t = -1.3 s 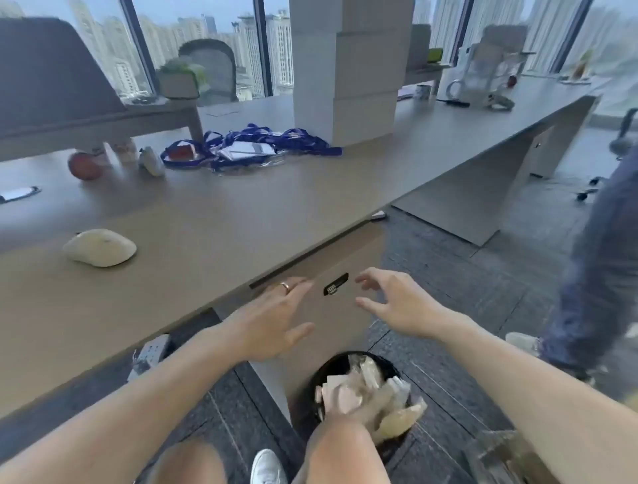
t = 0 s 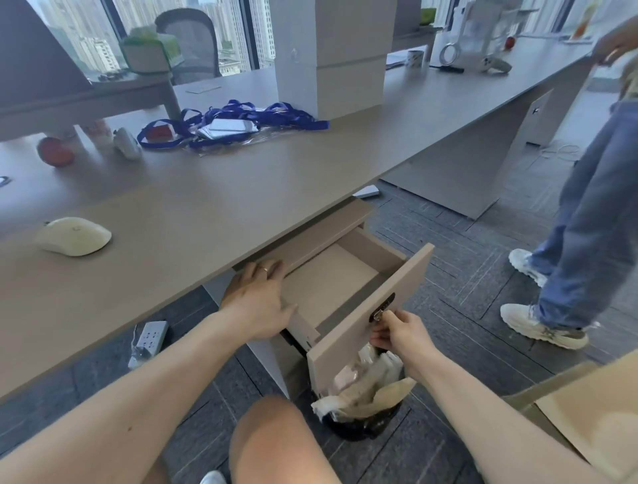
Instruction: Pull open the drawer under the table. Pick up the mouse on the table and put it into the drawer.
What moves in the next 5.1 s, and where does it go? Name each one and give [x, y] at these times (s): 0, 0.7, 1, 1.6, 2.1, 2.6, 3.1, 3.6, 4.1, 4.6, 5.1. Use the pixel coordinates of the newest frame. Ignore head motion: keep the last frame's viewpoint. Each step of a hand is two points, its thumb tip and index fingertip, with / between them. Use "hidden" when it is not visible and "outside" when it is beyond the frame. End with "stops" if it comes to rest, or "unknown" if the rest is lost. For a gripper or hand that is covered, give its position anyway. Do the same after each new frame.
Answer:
light wooden drawer: [371, 317] [403, 343] [402, 343] [390, 342] stops
cream computer mouse: [74, 237] [74, 237] [74, 237] [74, 237] [57, 235] [69, 238] [259, 192] [374, 227] [351, 262] [338, 287] [338, 289]
left hand: [297, 300]/[283, 257] [310, 315]/[282, 261] [311, 312]/[289, 260] [42, 268]/[23, 228] outside outside [57, 295]/[48, 261] [295, 295]/[285, 255] [305, 309]/[281, 254] stops
right hand: [382, 315]/[376, 324] [415, 341]/[406, 350] [415, 336]/[418, 348] [180, 237]/[186, 203] [31, 252]/[29, 220] [48, 249]/[35, 233] [252, 205]/[241, 187] [368, 241]/[359, 218] [349, 279]/[342, 256] [337, 295]/[330, 285] [351, 306]/[331, 283]

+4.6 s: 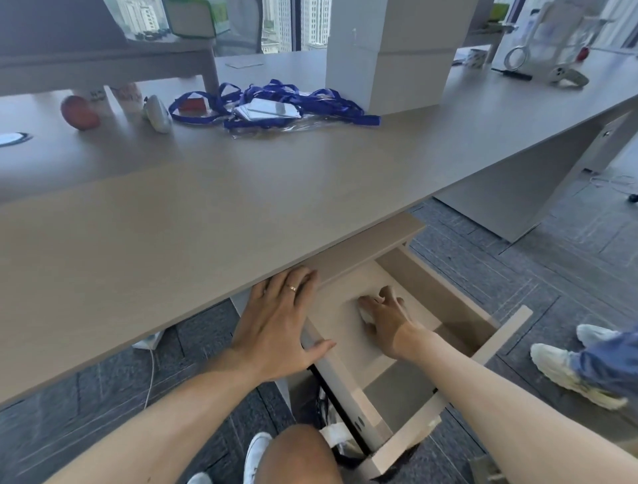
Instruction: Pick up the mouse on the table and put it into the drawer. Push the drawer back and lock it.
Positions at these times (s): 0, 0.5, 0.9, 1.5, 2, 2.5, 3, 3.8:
light wooden drawer: [439, 401] [439, 401] [439, 401] [450, 406] [431, 382] [379, 325] [358, 296] [352, 286]
cream computer mouse: [373, 313] [373, 316] [377, 314] [408, 358] [408, 358] [408, 358] hidden hidden
left hand: [337, 340]/[313, 273] [337, 339]/[312, 273] [338, 338]/[314, 273] [345, 362]/[313, 280] [361, 371]/[304, 283] [337, 350]/[309, 285] [304, 321]/[301, 294] [293, 309]/[306, 291]
right hand: [369, 321]/[362, 306] [383, 335]/[362, 304] [378, 331]/[368, 292] [459, 381]/[527, 358] [440, 363]/[457, 344] [386, 305]/[406, 295] [367, 287]/[384, 274] [349, 286]/[372, 265]

